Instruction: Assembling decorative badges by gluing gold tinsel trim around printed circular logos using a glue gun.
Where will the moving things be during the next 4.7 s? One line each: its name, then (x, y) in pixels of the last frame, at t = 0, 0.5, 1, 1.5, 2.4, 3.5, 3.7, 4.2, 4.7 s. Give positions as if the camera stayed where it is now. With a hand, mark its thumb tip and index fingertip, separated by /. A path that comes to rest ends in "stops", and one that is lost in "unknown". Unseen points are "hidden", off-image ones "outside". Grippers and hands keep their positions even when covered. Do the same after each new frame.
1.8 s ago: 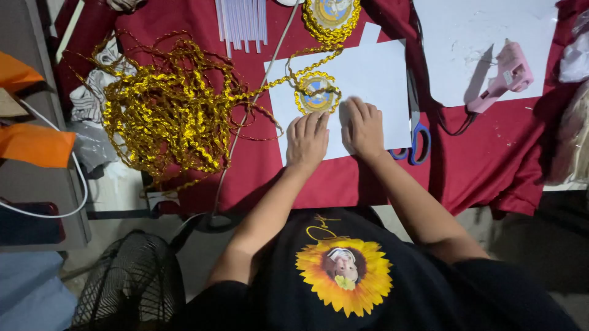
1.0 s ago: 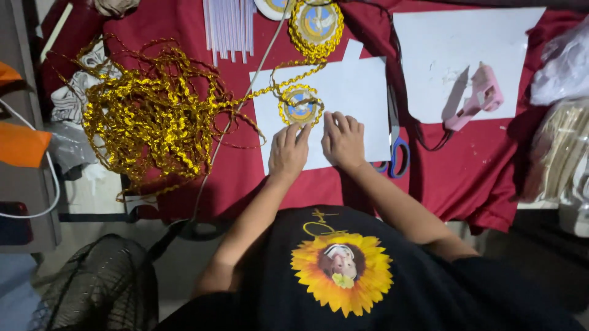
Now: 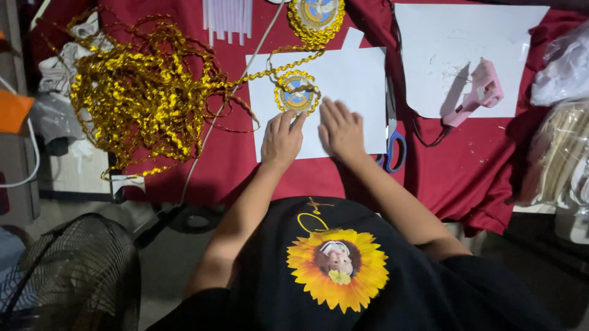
gold tinsel trim: (143, 99) (143, 99) (143, 99) (143, 99) (143, 99) (134, 93) stops
left hand: (298, 126)/(303, 113) (297, 126)/(304, 112) (296, 126)/(297, 112) (291, 120)/(287, 110) (318, 119)/(319, 112) (293, 124)/(295, 105) (285, 118)/(294, 103) (301, 126)/(298, 106) (301, 113)/(299, 105)
right hand: (321, 127)/(324, 104) (330, 117)/(326, 105) (322, 114)/(313, 94) (348, 110)/(347, 104) (347, 121)/(333, 110) (318, 104)/(311, 110) (324, 107)/(319, 110) (325, 95)/(321, 94) (427, 104)/(431, 101)

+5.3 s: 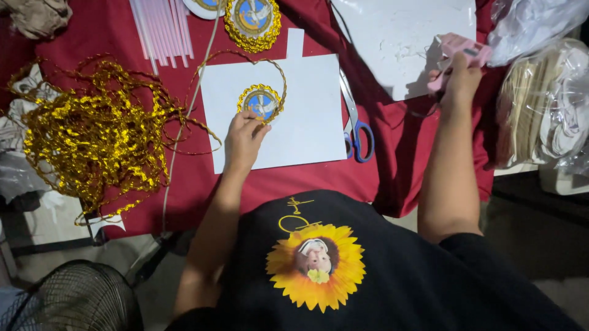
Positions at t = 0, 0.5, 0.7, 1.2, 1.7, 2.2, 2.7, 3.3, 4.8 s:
pink hot glue gun: (459, 55) (484, 37) (480, 45) (307, 111) (299, 109) (297, 107) (297, 107) (304, 101) (306, 96)
right hand: (458, 53)/(460, 48) (488, 44)/(479, 39) (490, 57)/(470, 47) (309, 119)/(307, 120) (301, 115)/(300, 117) (298, 114)/(298, 116) (298, 113)/(298, 115) (305, 109)/(305, 112) (307, 105)/(312, 101)

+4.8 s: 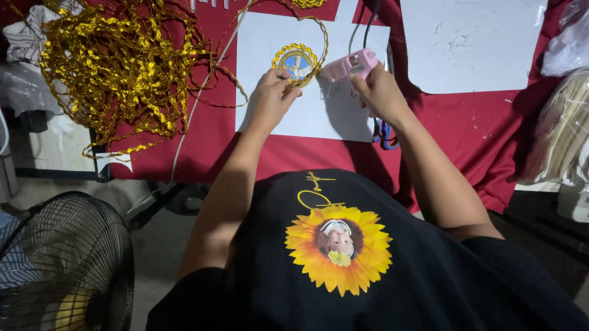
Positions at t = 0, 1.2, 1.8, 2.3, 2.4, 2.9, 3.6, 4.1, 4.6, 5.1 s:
pink hot glue gun: (352, 66) (500, 68) stops
left hand: (298, 92)/(291, 89) (297, 92)/(292, 89) (297, 100)/(289, 84) (295, 103)/(295, 97) (295, 105)/(296, 98) (293, 108)/(301, 96) (292, 109)/(302, 95) (294, 109)/(303, 94) (294, 109)/(303, 94) (296, 107)/(305, 88)
right hand: (352, 77)/(356, 74) (425, 94)/(432, 88) (295, 81)/(292, 82) (336, 80)/(335, 78) (336, 80)/(333, 78) (324, 92)/(325, 87) (321, 81)/(324, 78) (322, 78)/(325, 74) (317, 77)/(322, 70) (319, 77)/(321, 69)

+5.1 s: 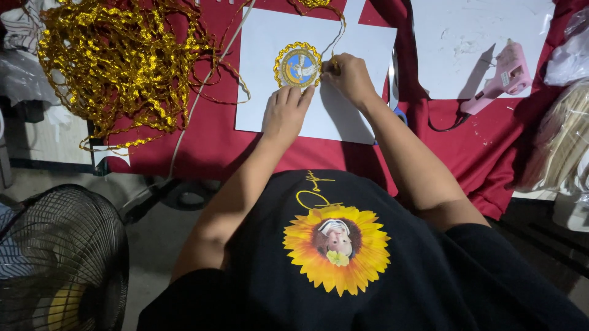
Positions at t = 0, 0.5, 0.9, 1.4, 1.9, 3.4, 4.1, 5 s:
left hand: (301, 105)/(311, 85) (301, 105)/(311, 86) (302, 104)/(314, 83) (302, 102)/(313, 83) (300, 103)/(305, 81) (295, 96)/(293, 87) (295, 96)/(294, 86) (297, 95)/(295, 93)
right hand: (324, 75)/(327, 67) (327, 74)/(326, 66) (325, 74)/(329, 65) (352, 61)/(360, 49) (332, 92)/(321, 73) (318, 110)/(314, 102) (318, 111)/(315, 102) (329, 99)/(326, 80)

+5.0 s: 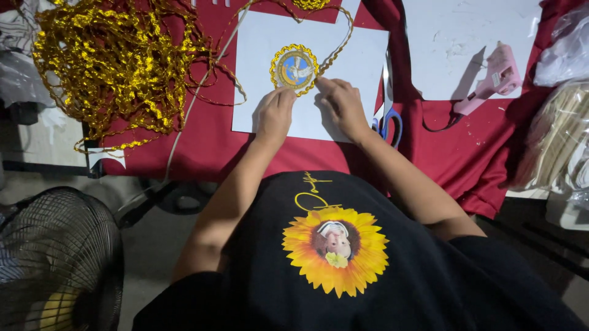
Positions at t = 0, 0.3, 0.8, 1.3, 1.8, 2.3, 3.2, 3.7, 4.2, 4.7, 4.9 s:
round blue eagle logo badge: (294, 70) (294, 69) (294, 68) (293, 69) (292, 71) (294, 68) (292, 70) (296, 78) (287, 83) (295, 78) (278, 70)
left hand: (293, 98)/(291, 95) (293, 97)/(292, 96) (293, 98)/(291, 96) (293, 97)/(290, 95) (283, 85)/(285, 81) (300, 87)/(314, 84) (275, 71)/(278, 66) (286, 74)/(283, 69) (269, 80)/(270, 75) (277, 77)/(276, 63) (265, 78)/(275, 73)
right hand: (324, 102)/(322, 83) (324, 101)/(318, 88) (323, 99)/(318, 78) (326, 87)/(319, 76) (379, 49)/(374, 56) (335, 83)/(334, 86) (352, 70)/(357, 74) (338, 69)/(339, 72) (342, 70)/(334, 63) (343, 55)/(340, 69) (390, 42)/(387, 63)

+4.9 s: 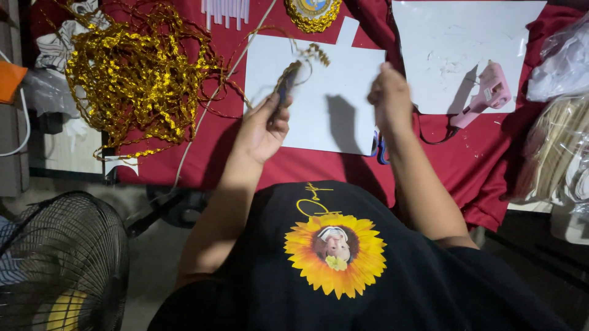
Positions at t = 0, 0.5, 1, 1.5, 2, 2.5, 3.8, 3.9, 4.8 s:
round blue eagle logo badge: (284, 90) (300, 94) (302, 91) (300, 92) (314, 87) (322, 90) (292, 73) (298, 74) (288, 66)
left hand: (272, 97)/(281, 93) (288, 106)/(306, 98) (283, 100)/(277, 86) (281, 95)/(273, 74) (293, 90)/(283, 70) (310, 106)/(295, 75) (302, 105)/(308, 92) (308, 107)/(314, 95) (300, 100)/(305, 86)
right hand: (387, 66)/(385, 85) (367, 82)/(365, 88) (348, 83)/(336, 82) (358, 86)/(352, 95) (375, 86)/(368, 87) (360, 90)/(358, 100) (416, 68)/(422, 61) (383, 82)/(370, 76) (513, 83)/(503, 79)

